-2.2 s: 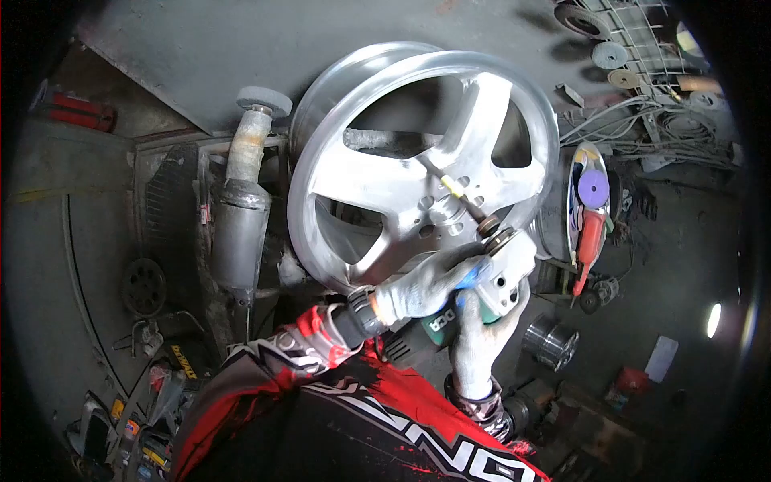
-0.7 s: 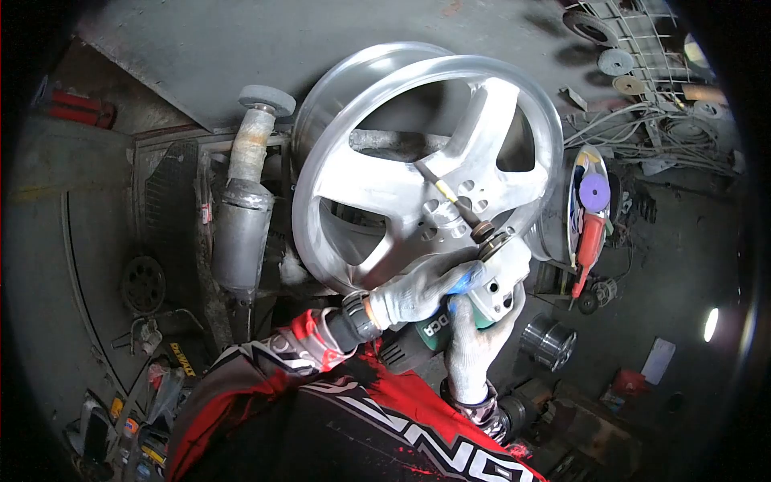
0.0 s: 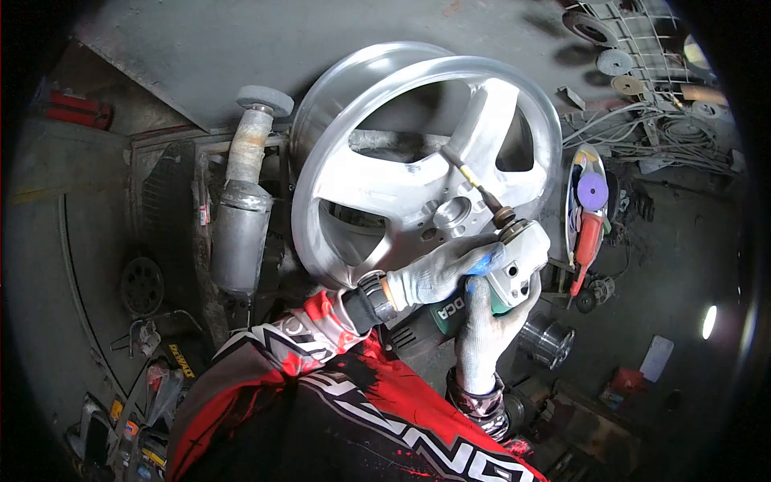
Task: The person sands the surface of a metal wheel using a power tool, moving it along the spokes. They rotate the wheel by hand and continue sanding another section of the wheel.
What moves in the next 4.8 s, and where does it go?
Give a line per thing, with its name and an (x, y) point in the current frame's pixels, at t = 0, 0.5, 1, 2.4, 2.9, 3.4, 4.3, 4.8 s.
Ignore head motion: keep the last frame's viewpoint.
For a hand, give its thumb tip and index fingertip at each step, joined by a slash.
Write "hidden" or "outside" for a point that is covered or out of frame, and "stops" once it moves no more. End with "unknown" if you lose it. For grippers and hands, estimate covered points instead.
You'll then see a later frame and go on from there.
green angle grinder with sanding bit: (479, 290) (480, 288) (478, 285) (471, 297) (505, 271) (484, 289) (485, 297) (493, 298)
left hand: (480, 268)/(506, 243) (480, 274)/(503, 242) (487, 258)/(504, 234) (480, 263)/(490, 243) (513, 253)/(535, 228) (494, 247)/(505, 234) (500, 259)/(508, 243) (511, 263)/(519, 245)
right hand: (473, 278)/(528, 261) (467, 278)/(527, 259) (463, 276)/(528, 257) (456, 289)/(517, 261) (505, 259)/(553, 237) (476, 279)/(532, 252) (483, 286)/(529, 260) (484, 290)/(536, 265)

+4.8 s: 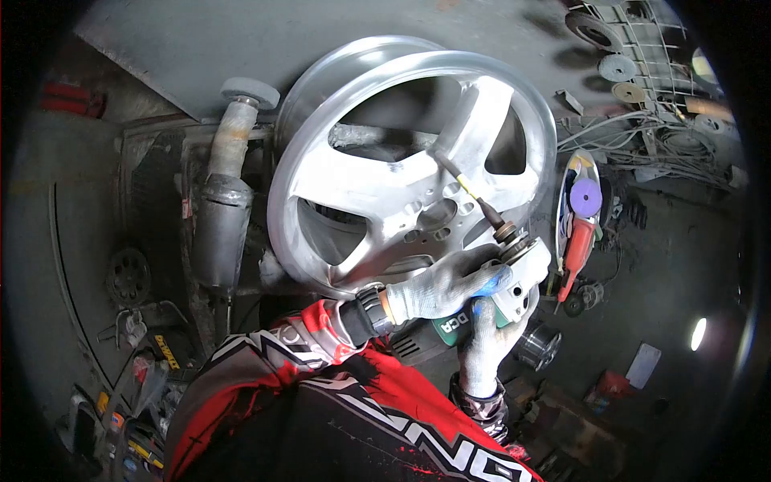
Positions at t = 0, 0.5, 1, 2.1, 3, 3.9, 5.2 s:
green angle grinder with sanding bit: (482, 305) (483, 304) (488, 305) (491, 306) (493, 305) (510, 311) (496, 294)
left hand: (503, 270)/(512, 251) (503, 272)/(515, 255) (511, 272)/(518, 259) (509, 278)/(510, 263) (521, 272)/(508, 258) (535, 279)/(528, 268) (504, 269)/(517, 249)
right hand: (473, 297)/(528, 272) (475, 295)/(528, 272) (485, 298)/(531, 272) (491, 300)/(524, 269) (510, 293)/(518, 264) (522, 304)/(536, 271) (525, 275)/(507, 245)

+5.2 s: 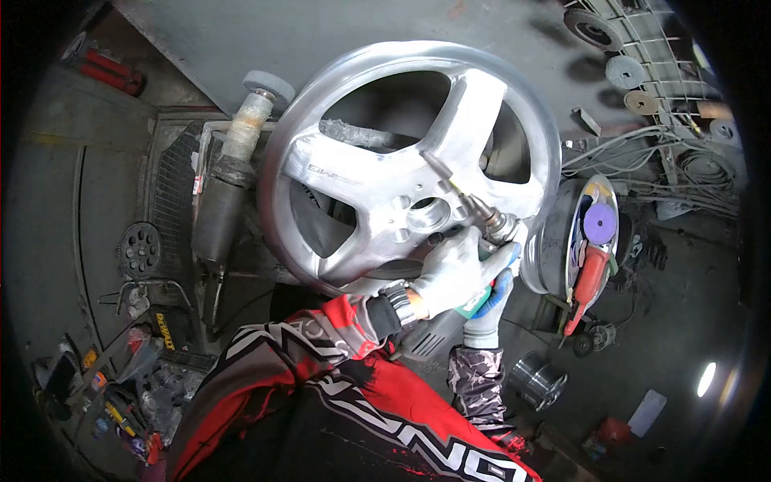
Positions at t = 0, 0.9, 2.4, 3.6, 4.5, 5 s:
green angle grinder with sanding bit: (477, 292) (508, 277) (542, 359) (517, 276) (581, 260) (583, 260)
left hand: (488, 266)/(503, 246) (525, 242)/(515, 224) (318, 121)/(318, 99) (508, 278)/(512, 245) (612, 215)/(605, 217) (619, 208)/(603, 228)
right hand: (509, 272)/(493, 241) (529, 253)/(523, 228) (565, 380)/(565, 329) (498, 286)/(523, 236) (609, 256)/(592, 235) (614, 246)/(599, 227)

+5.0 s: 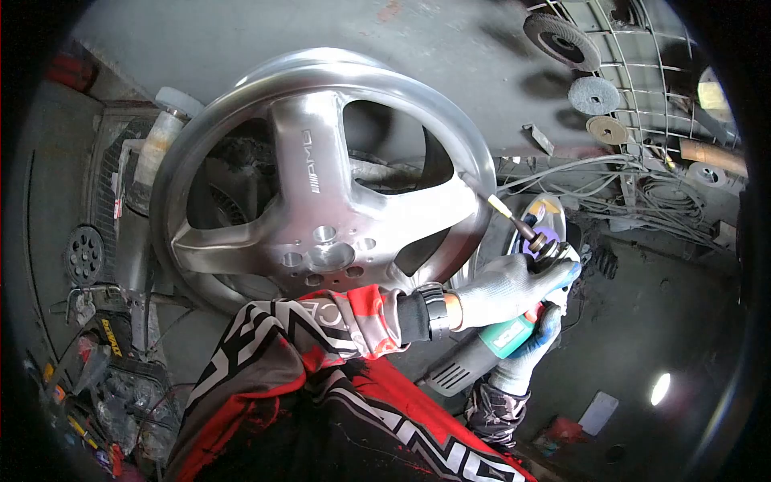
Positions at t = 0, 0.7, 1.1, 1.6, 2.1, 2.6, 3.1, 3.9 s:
left hand: (566, 274)/(545, 288) (570, 255)/(559, 277) (563, 253)/(561, 270) (570, 253)/(555, 269) (567, 248)/(557, 266) (563, 248)/(559, 266) (566, 240)/(565, 265) (562, 238)/(555, 246)
right hand: (555, 309)/(541, 281) (559, 294)/(542, 272) (557, 293)/(540, 269) (566, 286)/(551, 260) (561, 287)/(545, 264) (554, 285)/(539, 267) (553, 284)/(542, 262) (558, 278)/(547, 253)

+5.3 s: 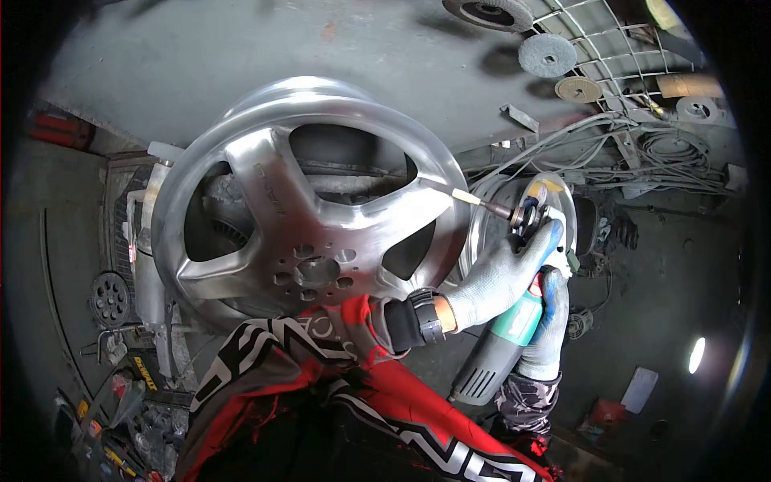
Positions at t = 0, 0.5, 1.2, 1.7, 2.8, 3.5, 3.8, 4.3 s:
left hand: (557, 244)/(548, 236) (556, 228)/(556, 241) (560, 230)/(564, 245) (555, 226)/(562, 241) (561, 231)/(563, 241) (554, 227)/(556, 249) (555, 227)/(557, 247) (551, 225)/(554, 243)

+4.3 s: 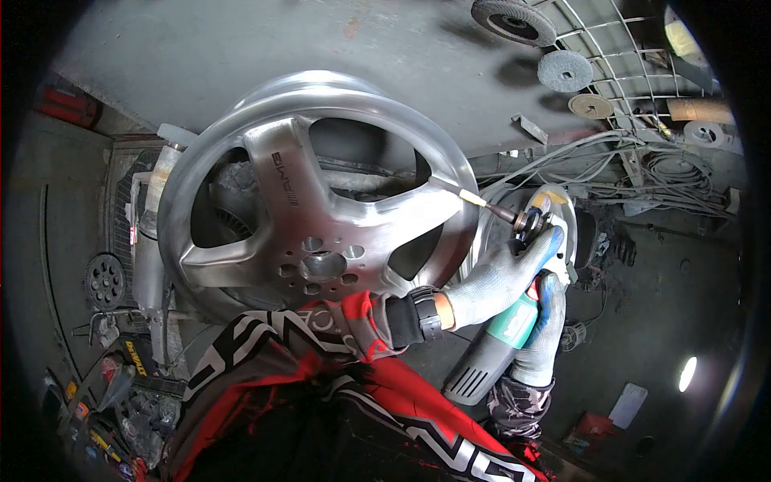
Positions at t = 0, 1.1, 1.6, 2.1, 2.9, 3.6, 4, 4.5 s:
left hand: (555, 234)/(555, 252) (548, 230)/(552, 249) (541, 235)/(538, 249) (541, 239)/(539, 254) (553, 244)/(552, 251) (567, 249)/(559, 261) (563, 243)/(559, 253) (558, 235)/(559, 255)

